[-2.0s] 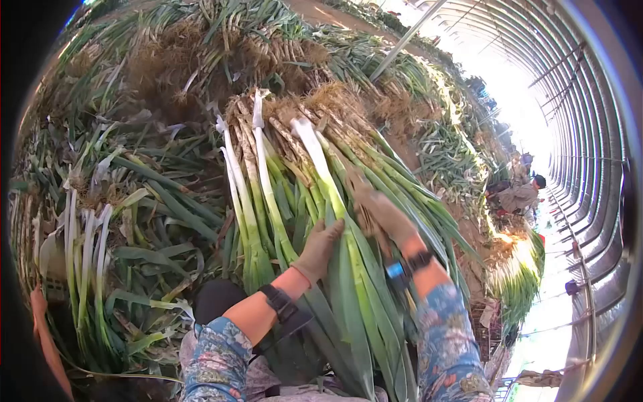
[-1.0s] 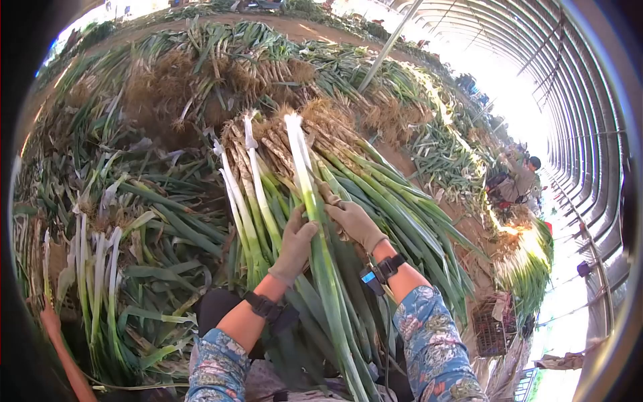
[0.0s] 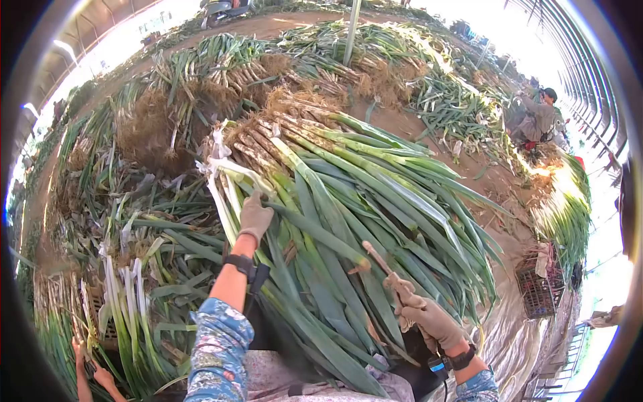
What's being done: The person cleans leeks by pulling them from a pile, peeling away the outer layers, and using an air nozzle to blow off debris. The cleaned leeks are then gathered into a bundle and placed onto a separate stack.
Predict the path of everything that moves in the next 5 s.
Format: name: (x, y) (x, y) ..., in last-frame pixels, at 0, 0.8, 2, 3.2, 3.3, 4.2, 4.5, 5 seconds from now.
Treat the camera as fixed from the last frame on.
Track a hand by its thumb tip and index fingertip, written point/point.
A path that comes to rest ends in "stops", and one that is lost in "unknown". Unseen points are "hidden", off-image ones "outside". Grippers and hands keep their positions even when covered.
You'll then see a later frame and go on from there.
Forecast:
air nozzle gun: (400, 289) (418, 271) (354, 284) (286, 175) (298, 183) (332, 209) (373, 279) (339, 241)
long leek: (316, 196) (307, 184) (300, 247) (301, 236) (303, 236) (314, 238) (316, 246) (298, 246)
left hand: (268, 207)/(263, 197) (314, 170)/(303, 161) (302, 242)/(292, 225) (306, 236)/(295, 224) (307, 237)/(297, 224) (310, 235)/(306, 218) (310, 241)/(308, 222) (280, 226)/(302, 233)
right hand: (402, 311)/(401, 316) (420, 300)/(412, 296) (355, 308)/(367, 306) (281, 178)/(295, 191) (294, 191)/(308, 205) (339, 230)/(349, 238) (380, 306)/(388, 309) (343, 262)/(352, 270)

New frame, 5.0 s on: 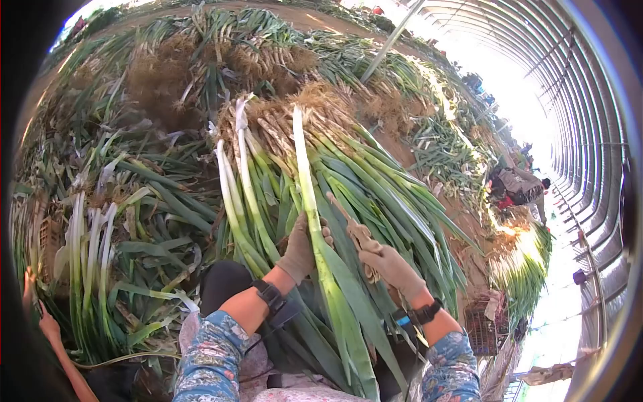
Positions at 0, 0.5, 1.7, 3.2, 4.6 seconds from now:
air nozzle gun: (360, 236) (376, 171) (361, 192) stops
long leek: (316, 233) (296, 213) hidden hidden hidden
bundle of peeled leeks: (247, 229) (247, 229) (245, 199) (218, 170) (440, 326)
left hand: (303, 210)/(322, 222) (293, 207)/(297, 209) (231, 194)/(221, 189) (204, 183)/(199, 166) (411, 371)/(430, 259)
right hand: (362, 255)/(364, 264) (367, 181)/(382, 177) (243, 212)/(261, 203) (226, 199)/(225, 183) outside/(441, 333)

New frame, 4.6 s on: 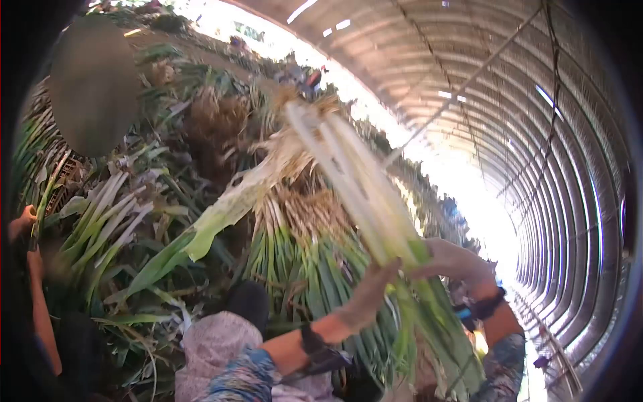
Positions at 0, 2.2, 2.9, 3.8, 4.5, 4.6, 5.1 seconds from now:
bundle of peeled leeks: (400, 251) (277, 317) (315, 331) (344, 328) (487, 371) (494, 385) outside
peeled leek skins: (226, 211) hidden (169, 213) (173, 225) stops
left hand: (396, 258)/(396, 247) (231, 234)/(232, 231) (184, 212)/(179, 207) (286, 234)/(300, 227) (317, 286)/(324, 281) (330, 258)/(338, 250) (449, 386)/(455, 380)
right hand: (408, 273)/(401, 257) (295, 339)/(277, 333) (317, 336)/(303, 331) (354, 341)/(330, 330) (497, 361)/(490, 354) (507, 374)/(503, 369) (487, 400)/(499, 401)

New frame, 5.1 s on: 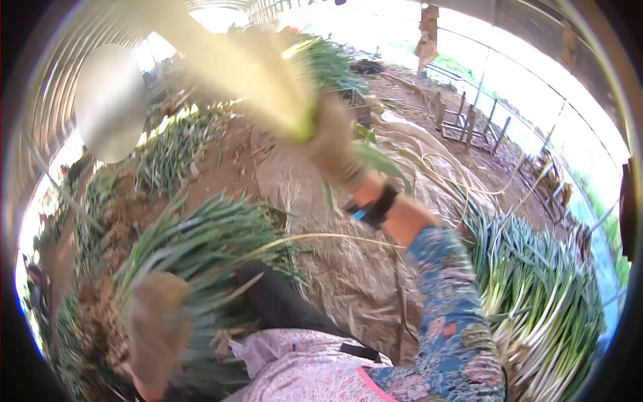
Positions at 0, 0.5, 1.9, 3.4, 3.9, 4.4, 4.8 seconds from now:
air nozzle gun: hidden hidden hidden hidden outside (182, 363) (184, 346)
bundle of peeled leeks: (291, 116) (269, 231) hidden hidden hidden hidden hidden
left hand: (178, 312)/(170, 291) (160, 325)/(149, 278) (182, 363)/(174, 356) unknown
right hand: (273, 135)/(291, 100) (251, 244)/(244, 230) (221, 239)/(217, 236) unknown

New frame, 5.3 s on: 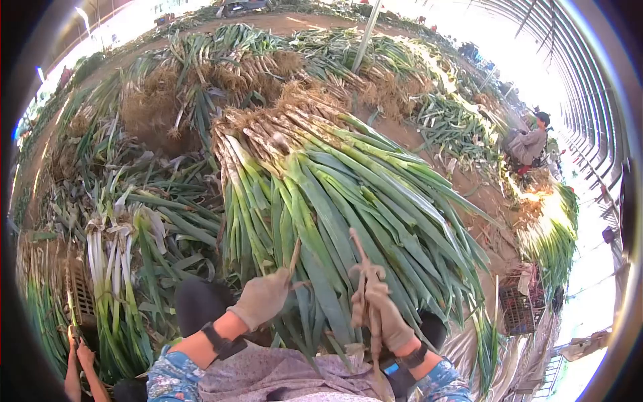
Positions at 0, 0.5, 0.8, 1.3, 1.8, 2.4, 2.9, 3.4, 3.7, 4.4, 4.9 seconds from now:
air nozzle gun: (368, 279) (381, 278) (409, 280) (431, 318) (519, 368) (368, 298) (333, 247) (294, 170) (298, 182) (274, 173) (349, 262)
slender leek: hidden (280, 178) (284, 177) (328, 58) (364, 2) (314, 239) (307, 229) (299, 220) (298, 229) (284, 236) (299, 242)
left hand: (289, 287)/(284, 283) (283, 150)/(269, 156) (279, 144)/(275, 153) outside outside (314, 231)/(315, 216) (312, 237)/(310, 220) (310, 236)/(311, 222) (304, 237)/(304, 220) (288, 241)/(296, 232) (299, 234)/(305, 223)
right hand: (371, 292)/(359, 298) (383, 297)/(365, 294) (406, 305)/(388, 301) (427, 347)/(411, 336) (524, 386)/(503, 368) (367, 323)/(365, 323) (331, 266)/(341, 271) (287, 180)/(301, 187) (298, 195)/(309, 207) (267, 179)/(279, 185) (348, 280)/(350, 289)

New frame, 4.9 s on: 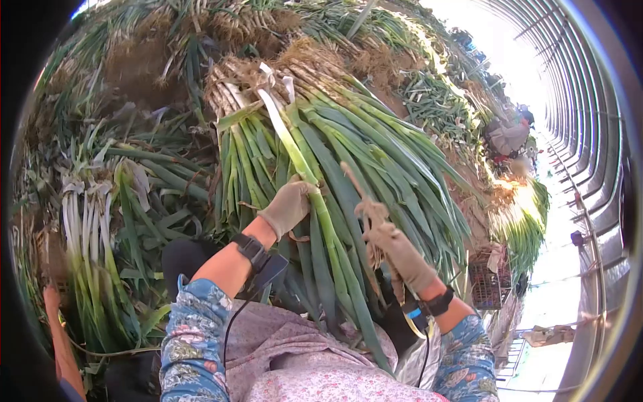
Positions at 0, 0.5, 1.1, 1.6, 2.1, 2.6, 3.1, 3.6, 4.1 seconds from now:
air nozzle gun: (371, 213) (357, 252) (292, 147) (324, 155) (399, 232) (414, 274) (424, 280) (513, 267) (353, 234)
slender leek: (313, 193) (306, 208) (293, 201) (274, 189) (269, 173) (219, 207) stops
leek with dried leaves: hidden hidden hidden hidden (311, 140) (308, 155) (317, 157) (402, 75) (311, 193)
left hand: (313, 185)/(318, 174) (303, 197)/(314, 198) (300, 198)/(305, 202) (286, 176)/(290, 179) (298, 147)/(282, 144) (314, 141)/(297, 146) (318, 140)/(321, 140) (376, 53)/(388, 54) (312, 185)/(312, 177)
right hand: (371, 230)/(369, 240) (357, 269)/(361, 274) (285, 151)/(293, 164) (323, 169)/(319, 177) (401, 245)/(384, 252) (416, 288)/(400, 288) (427, 297)/(410, 287) (534, 261)/(511, 258) (355, 255)/(362, 253)

